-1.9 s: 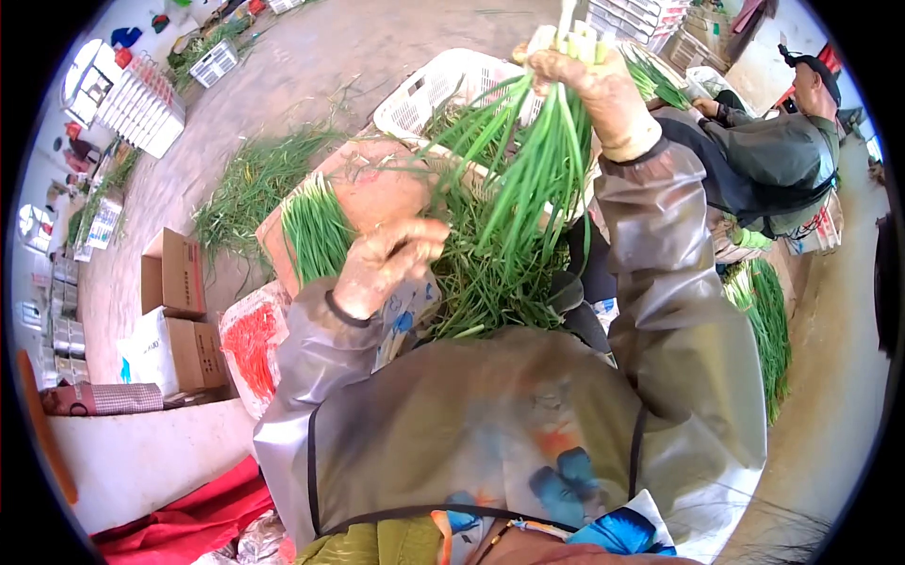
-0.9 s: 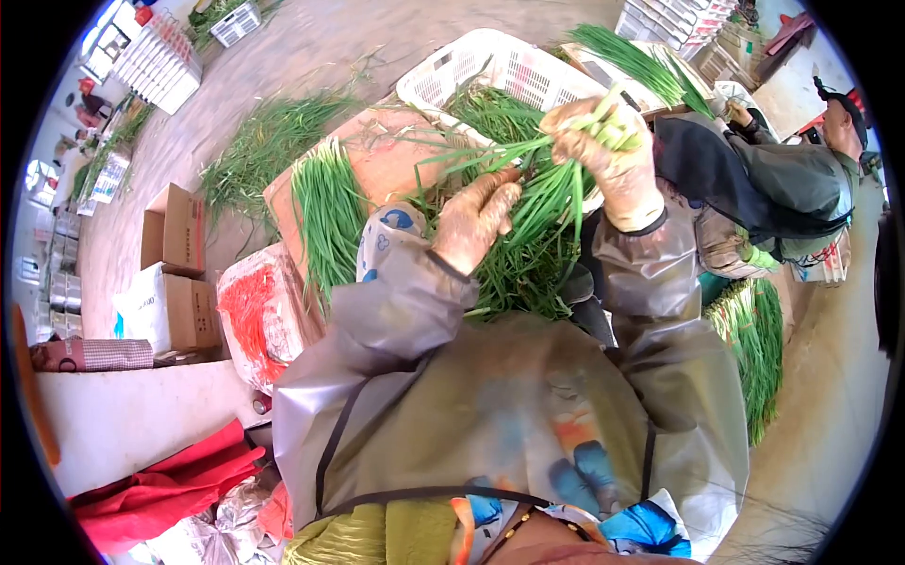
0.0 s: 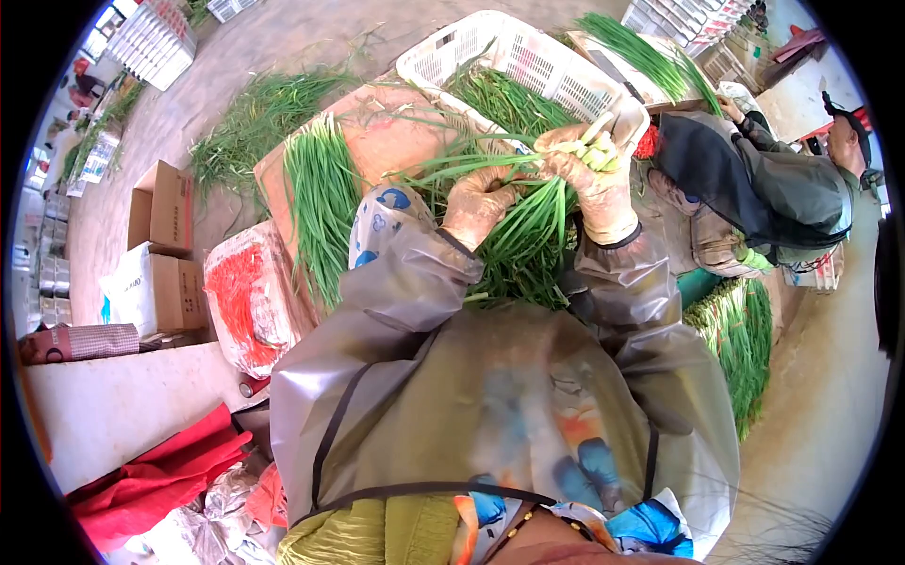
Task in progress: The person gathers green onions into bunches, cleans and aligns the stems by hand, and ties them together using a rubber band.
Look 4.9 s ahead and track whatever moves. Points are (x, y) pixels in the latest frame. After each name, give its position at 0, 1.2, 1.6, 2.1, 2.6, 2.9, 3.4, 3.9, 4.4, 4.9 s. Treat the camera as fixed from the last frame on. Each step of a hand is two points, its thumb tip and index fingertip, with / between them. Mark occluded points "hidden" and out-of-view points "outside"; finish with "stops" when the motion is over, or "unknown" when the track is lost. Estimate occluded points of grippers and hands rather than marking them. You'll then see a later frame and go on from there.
bunch of green onions: (544, 191) (487, 197) (488, 252) (396, 197) (316, 204) (289, 146) (327, 148) hidden hidden hidden
large bundle of trimmed green onions: (321, 198) (321, 198) (321, 198) (321, 198) (321, 198) (321, 198) (321, 198) (287, 137) (295, 122) (371, 106)
left hand: (517, 193)/(524, 180) (498, 126)/(522, 105) (494, 187)/(518, 189) (277, 153)/(279, 139) (217, 183)/(215, 167) (232, 104)/(248, 84) (276, 176)/(273, 180) (297, 161)/(292, 172) (353, 172)/(304, 175) (359, 179)/(311, 169)
right hand: (554, 162)/(552, 144) (466, 94)/(458, 77) (446, 161)/(423, 118) (491, 151)/(485, 120) (422, 126)/(404, 66) (282, 181)/(294, 138) (307, 127)/(313, 129) (323, 150)/(348, 140) (317, 166)/(345, 148) (551, 132)/(557, 132)

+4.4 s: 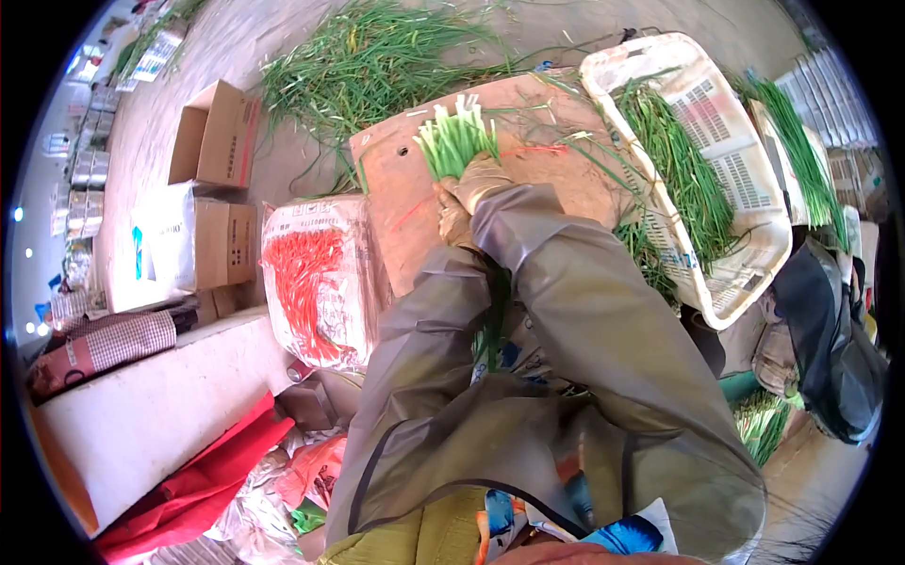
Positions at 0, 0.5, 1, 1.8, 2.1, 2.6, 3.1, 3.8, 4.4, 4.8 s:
large bundle of trimmed green onions: (461, 155) (575, 190) (621, 185) (576, 175) (540, 175) (534, 175) (510, 183) (477, 231) stops
handful of untrimmed green onions: hidden hidden hidden hidden hidden (676, 217) (715, 234) (744, 234) (745, 436) (677, 449)
left hand: (492, 201)/(424, 182) (499, 215)/(438, 179) (523, 210)/(484, 172) (510, 211)/(464, 172) (495, 212)/(448, 176) (506, 213)/(451, 175) (497, 210)/(441, 175) (435, 221)/(391, 200) (737, 502)/(822, 460) (666, 480)/(687, 446)
right hand: (447, 179)/(487, 161) (711, 233)/(714, 231) (687, 274)/(687, 271) (678, 267)/(687, 264) (693, 254)/(696, 260) (675, 268)/(679, 263) (735, 251)/(717, 247) (755, 281)/(751, 270) (722, 429)/(721, 401) (719, 421)/(723, 386)

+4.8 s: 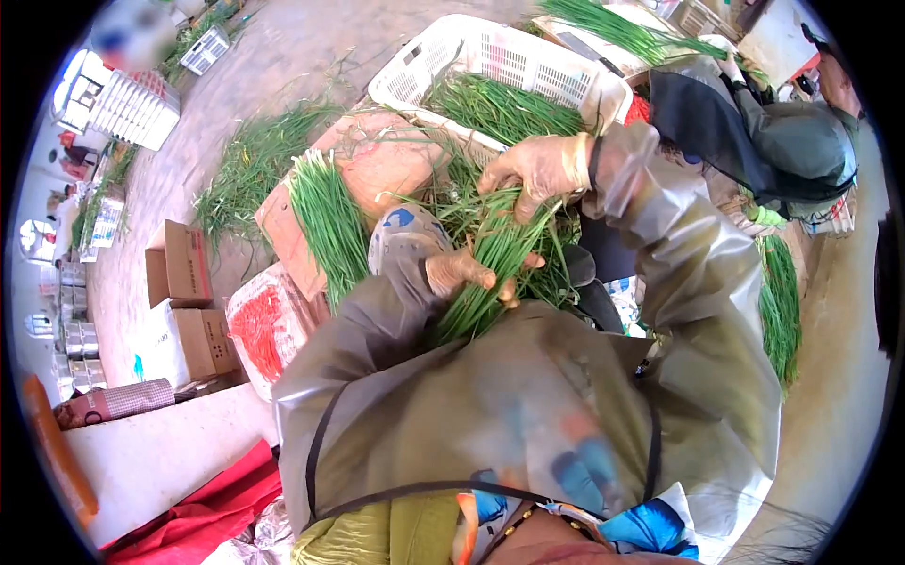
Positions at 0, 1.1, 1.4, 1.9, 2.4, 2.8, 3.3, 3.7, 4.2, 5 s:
handful of untrimmed green onions: (498, 254) (389, 115) (385, 116) (400, 157) (470, 191) (472, 245) (415, 252) (438, 267) (455, 282) (375, 239)
left hand: (489, 278)/(532, 257) (420, 158)/(430, 155) (435, 182)/(416, 165) (413, 152)/(420, 140) (471, 271)/(478, 254) (454, 309)/(466, 295) (424, 307)/(435, 289) (438, 322)/(445, 303) (461, 318)/(459, 289) (415, 289)/(420, 251)
right hand: (522, 205)/(492, 176) (400, 89)/(397, 86) (392, 97)/(392, 95) (469, 209)/(469, 177) (545, 109)/(470, 98) (518, 130)/(500, 126) (508, 167)/(494, 159) (499, 172)/(496, 178) (454, 232)/(458, 204) (493, 205)/(483, 179)

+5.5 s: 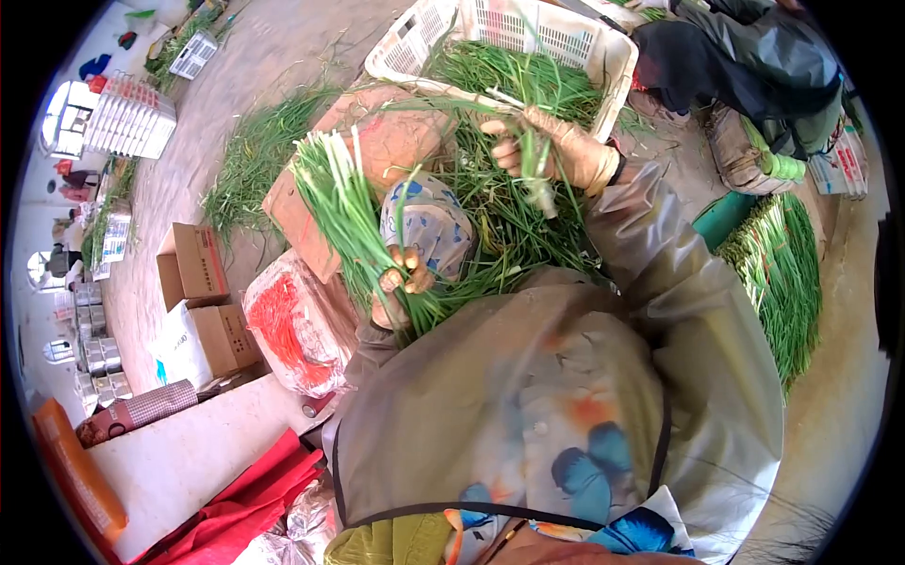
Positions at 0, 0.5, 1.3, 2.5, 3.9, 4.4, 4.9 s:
handful of untrimmed green onions: (361, 233) (377, 212) (379, 212) (419, 191) (390, 207) (396, 209) (423, 192)
left hand: (396, 279)/(396, 264) (410, 239)/(413, 217) (412, 235)/(413, 214) (456, 227)/(455, 213) (418, 265)/(422, 240) (434, 264)/(431, 240) (444, 248)/(455, 236)
right hand: (528, 108)/(489, 130) (480, 215)/(462, 217) (456, 237)/(454, 223) (526, 109)/(535, 102) (483, 170)/(462, 180) (552, 84)/(547, 88) (476, 220)/(475, 204)

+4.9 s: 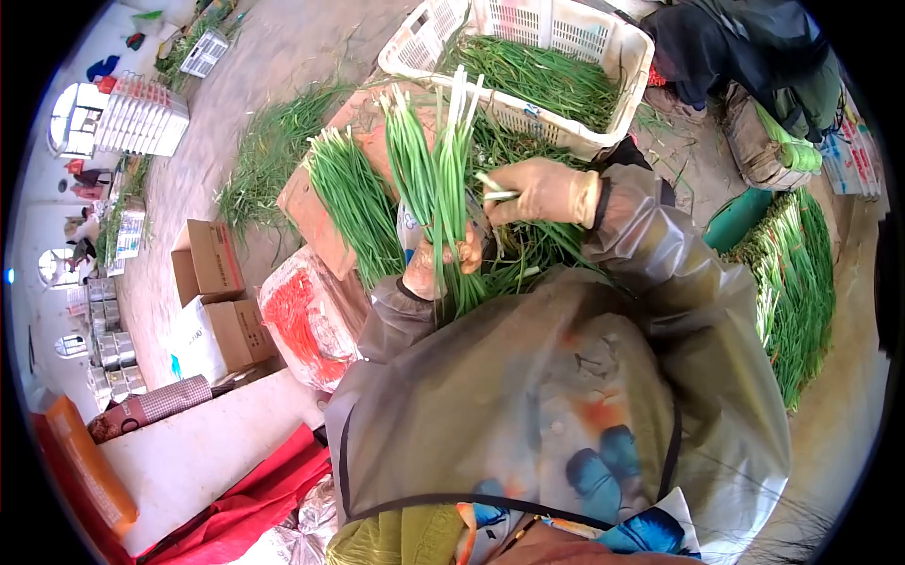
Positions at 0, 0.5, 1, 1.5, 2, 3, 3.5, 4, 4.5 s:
handful of untrimmed green onions: (438, 191) (462, 189) (463, 192) (462, 196) (446, 202) (453, 204) (421, 209) (387, 246) (376, 156)
left hand: (460, 248)/(471, 235) (484, 260)/(501, 216) (479, 238)/(486, 214) (473, 248)/(478, 233) (460, 250)/(461, 231) (468, 254)/(472, 237) (448, 248)/(451, 239) (412, 252)/(402, 229) (442, 190)/(430, 161)
right hand: (492, 219)/(491, 202) (487, 106)/(492, 120) (499, 112)/(492, 105) (542, 72)/(542, 67) (486, 115)/(481, 116) (521, 82)/(522, 84) (568, 116)/(562, 108) (513, 52)/(506, 49) (476, 122)/(469, 126)

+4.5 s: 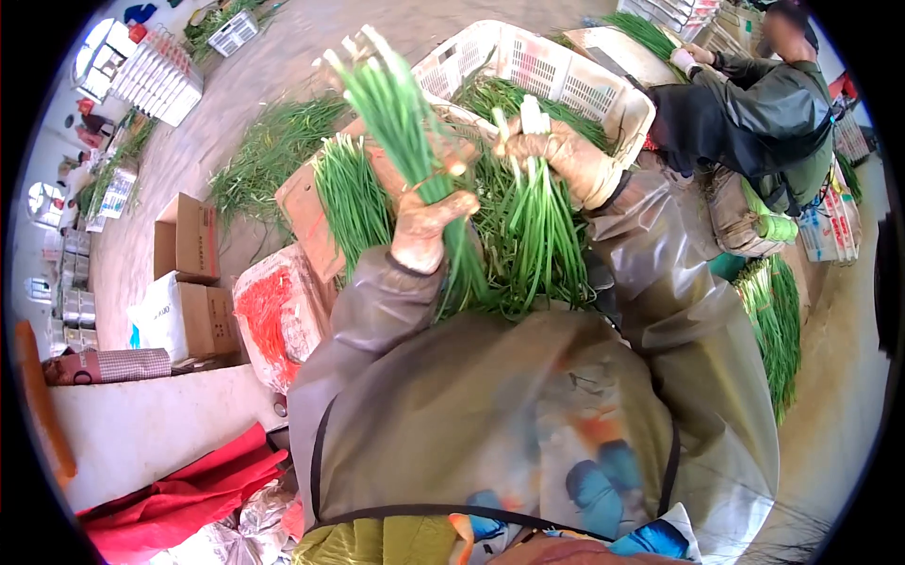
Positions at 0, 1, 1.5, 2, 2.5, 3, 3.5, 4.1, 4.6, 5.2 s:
handful of untrimmed green onions: (417, 155) (471, 191) (447, 185) (440, 185) (443, 170) (478, 179) (545, 224) (489, 217) (472, 234) (493, 222)
left hand: (468, 198)/(461, 171) (492, 255)/(500, 220) (457, 206)/(461, 195) (468, 201)/(468, 184) (468, 193)/(462, 174) (476, 215)/(493, 213) (449, 235)/(453, 231) (451, 238)/(459, 219) (404, 216)/(443, 212) (456, 204)/(461, 192)
right hand: (512, 145)/(502, 149) (493, 128)/(493, 120) (533, 145)/(530, 145) (467, 167)/(464, 155) (494, 177)/(495, 142) (510, 129)/(506, 125) (581, 117)/(569, 114) (511, 121)/(503, 127) (526, 123)/(525, 124) (475, 152)/(473, 140)

